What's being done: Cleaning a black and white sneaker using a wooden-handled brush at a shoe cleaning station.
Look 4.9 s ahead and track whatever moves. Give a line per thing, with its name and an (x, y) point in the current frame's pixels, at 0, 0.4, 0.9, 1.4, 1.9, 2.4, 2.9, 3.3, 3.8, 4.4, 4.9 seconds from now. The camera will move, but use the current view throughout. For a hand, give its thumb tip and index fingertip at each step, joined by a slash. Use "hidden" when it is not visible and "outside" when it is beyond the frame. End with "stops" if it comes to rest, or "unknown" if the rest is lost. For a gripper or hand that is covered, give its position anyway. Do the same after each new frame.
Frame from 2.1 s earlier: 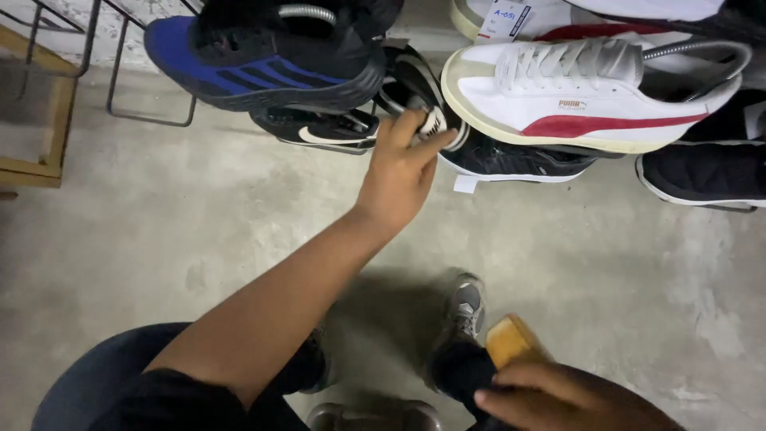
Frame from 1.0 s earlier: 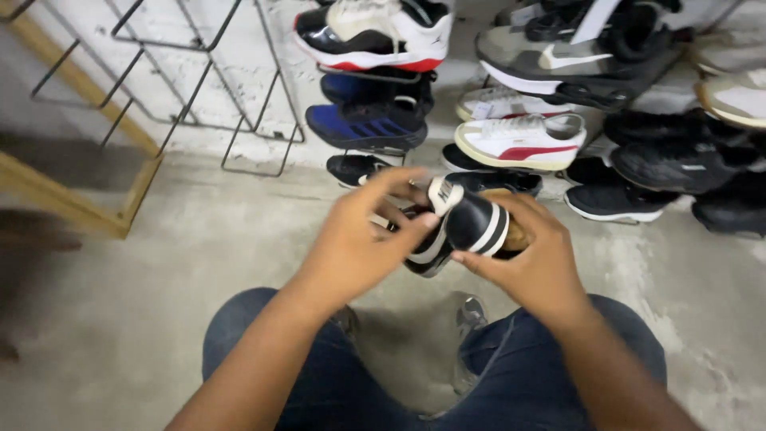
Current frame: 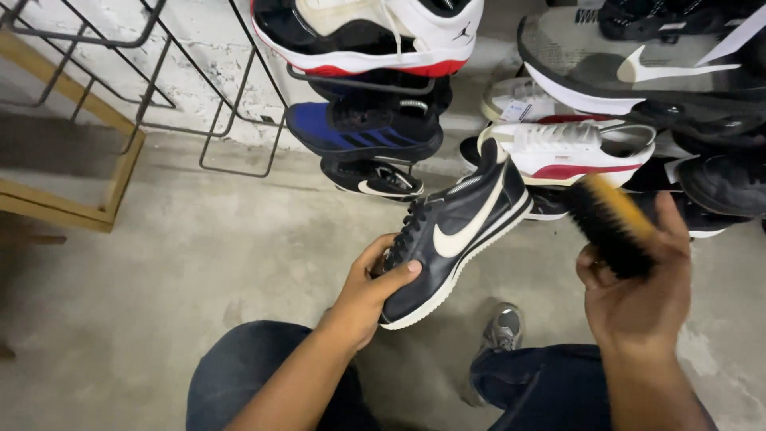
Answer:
black sneaker with white swoosh: (452, 236) (454, 246) (440, 242) (434, 236) (422, 237) (423, 235) (435, 233) (446, 241) (446, 244) (463, 251) (449, 253)
wooden shoe brush with black bristles: (610, 225) (551, 234) (486, 251) (460, 295) (438, 302) (444, 313) (448, 288) (461, 277) (482, 270) (452, 302) (498, 261)
left hand: (417, 263)/(415, 242) (419, 268)/(421, 246) (396, 249)/(405, 234) (391, 253)/(405, 231) (389, 252)/(396, 235) (387, 256)/(393, 234) (372, 253)/(397, 234) (388, 258)/(409, 238) (387, 255)/(410, 235) (402, 265)/(421, 244) (395, 259)/(416, 240)
right hand: (653, 233)/(666, 194) (546, 277)/(583, 223) (496, 283)/(503, 231) (474, 332)/(467, 289) (451, 335)/(441, 297) (451, 352)/(460, 300) (458, 323)/(446, 289) (471, 314)/(461, 277) (482, 300)/(484, 266) (457, 339)/(472, 293) (504, 291)/(509, 253)

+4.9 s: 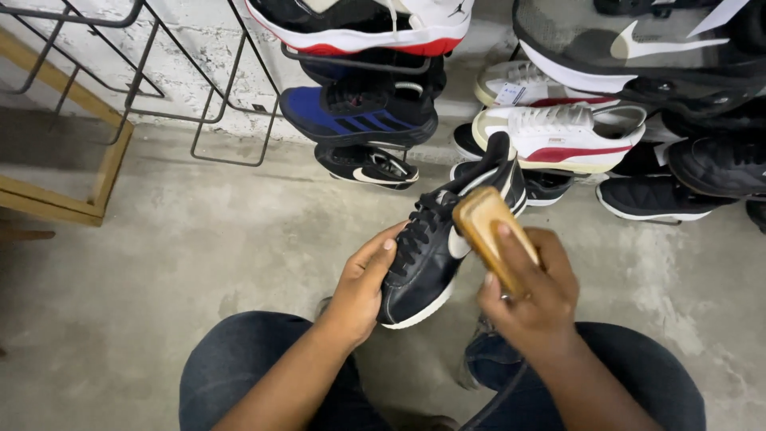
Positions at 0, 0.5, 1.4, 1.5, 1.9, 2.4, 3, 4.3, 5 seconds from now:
black sneaker with white swoosh: (445, 233) (458, 231) (443, 231) (443, 225) (436, 212) (444, 212) (425, 208) (412, 199) (432, 206)
wooden shoe brush with black bristles: (494, 239) (466, 274) (521, 232) (497, 257) (447, 301) (438, 282) (463, 282) (464, 265) (488, 257)
left hand: (392, 240)/(412, 223) (391, 245)/(411, 227) (380, 236)/(402, 218) (377, 233)/(404, 216) (374, 241)/(403, 221) (390, 249)/(401, 212) (379, 237)/(392, 209) (364, 229)/(383, 225) (368, 245)/(397, 217)
right hand: (500, 270)/(505, 230) (469, 304)/(464, 276) (508, 270)/(519, 232) (492, 294)/(505, 259) (462, 325)/(452, 297) (445, 315)/(437, 297) (463, 316)/(460, 282) (466, 291)/(463, 265) (487, 283)/(483, 264)

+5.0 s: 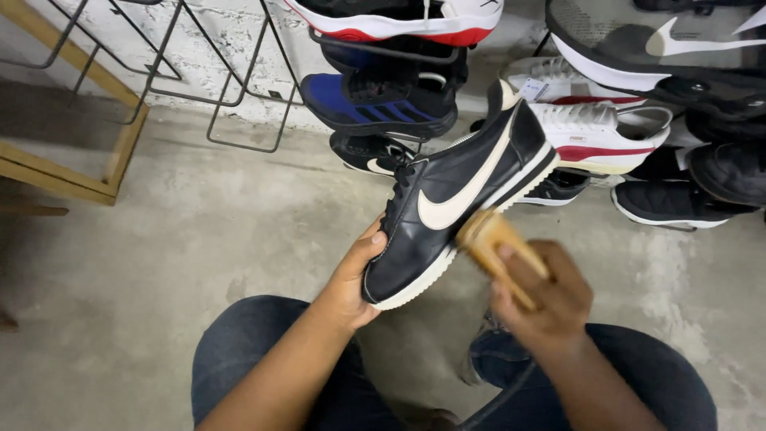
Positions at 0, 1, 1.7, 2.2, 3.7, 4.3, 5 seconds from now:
black sneaker with white swoosh: (450, 201) (449, 209) (462, 220) (451, 219) (425, 225) (440, 240) (448, 233)
wooden shoe brush with black bristles: (503, 255) (494, 275) (491, 281) (556, 232) (484, 246) (479, 251) (502, 243)
left hand: (385, 236)/(413, 211) (379, 238)/(404, 207) (393, 251)/(420, 219) (393, 247)/(419, 222) (416, 220)/(427, 254) (429, 237)/(424, 254) (434, 244)/(429, 247)
right hand: (500, 281)/(497, 262) (490, 286)/(506, 267) (489, 303)/(499, 283) (540, 253)/(559, 235) (486, 265)/(478, 238) (486, 268)/(476, 249) (509, 258)/(502, 233)

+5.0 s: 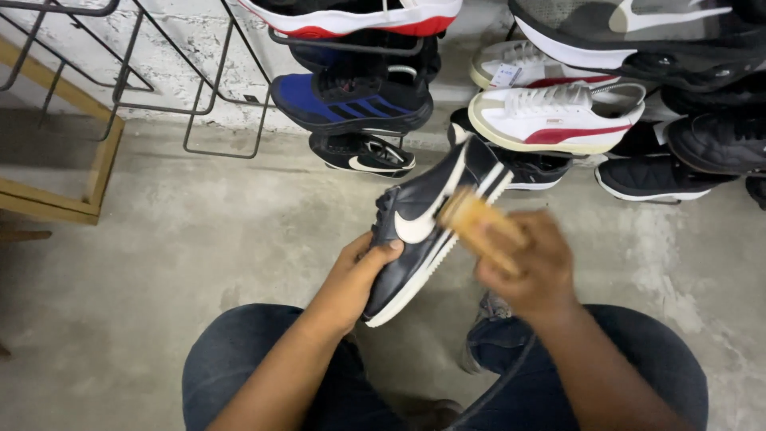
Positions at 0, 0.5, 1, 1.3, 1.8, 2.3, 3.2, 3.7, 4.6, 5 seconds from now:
black sneaker with white swoosh: (429, 225) (445, 241) (435, 245) (433, 243) (434, 235) (448, 250) (449, 279) (445, 280) (436, 284) (427, 271)
wooden shoe brush with black bristles: (483, 231) (526, 210) (483, 226) (500, 213) (476, 245) (558, 200) (533, 201) (494, 239) (463, 305) (463, 328)
left hand: (413, 238)/(411, 240) (424, 273)/(405, 233) (428, 270)/(416, 239) (425, 271)/(410, 238) (416, 269)/(404, 232) (417, 278)/(402, 226) (409, 249)/(422, 250) (408, 249)/(410, 260) (412, 264)/(409, 270) (406, 259)/(405, 264)
right hand: (492, 245)/(482, 221) (515, 231)/(553, 194) (477, 243)/(474, 221) (492, 229)/(494, 201) (479, 255)/(474, 240) (537, 223)/(587, 190) (502, 217)/(562, 179) (484, 272)/(498, 222) (467, 331)/(448, 306) (474, 347)/(444, 323)

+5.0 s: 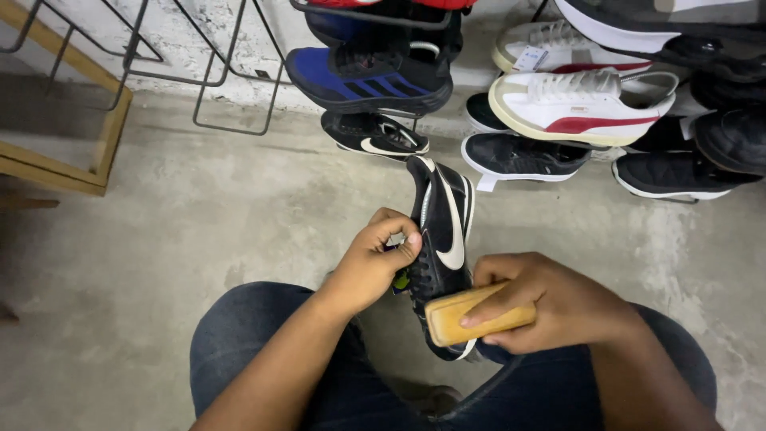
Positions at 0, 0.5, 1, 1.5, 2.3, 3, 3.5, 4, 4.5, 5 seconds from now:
black sneaker with white swoosh: (443, 254) (444, 238) (444, 225) (418, 233) (425, 246) (426, 245) (428, 251) (424, 246) (416, 250) (415, 247)
wooden shoe brush with black bristles: (479, 312) (468, 274) (497, 207) (444, 276) (497, 220) (497, 213) (481, 241) (503, 215) (479, 256) (490, 220)
left hand: (421, 240)/(421, 245) (419, 230)/(412, 245) (392, 209)/(399, 215) (408, 204)/(406, 195) (399, 213)/(407, 250) (412, 209)/(416, 241) (417, 213)/(417, 247) (394, 207)/(405, 246) (379, 207)/(394, 247) (389, 206)/(400, 245)
right hand: (487, 332)/(459, 307) (467, 302)/(449, 278) (486, 239)/(508, 185) (448, 290)/(436, 269) (492, 252)/(486, 228) (492, 245)/(484, 220) (488, 255)/(479, 232) (495, 241)/(491, 213) (486, 267)/(471, 251) (493, 246)/(487, 228)

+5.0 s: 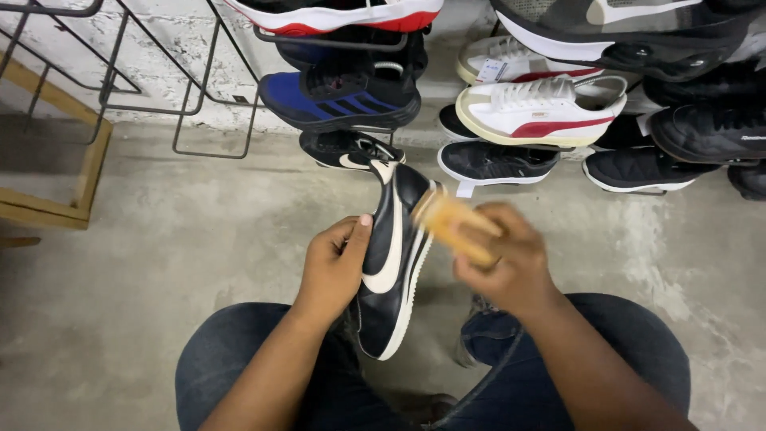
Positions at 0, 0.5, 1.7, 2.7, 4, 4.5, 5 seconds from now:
black sneaker with white swoosh: (390, 257) (380, 259) (387, 256) (387, 256) (396, 263) (400, 266) (406, 275)
wooden shoe brush with black bristles: (457, 226) (464, 229) (471, 224) (462, 238) (444, 236) (447, 251) (451, 251)
left hand: (362, 220)/(375, 257) (356, 216)/(355, 258) (366, 213)/(368, 256) (367, 215)/(363, 261) (388, 233)/(387, 227) (407, 249)/(396, 237) (423, 264)/(405, 255)
right hand: (462, 251)/(454, 234) (460, 260)/(451, 241) (469, 249)/(459, 222) (464, 259)/(452, 238) (441, 267)/(447, 220) (449, 271)/(439, 247) (451, 266)/(447, 238)

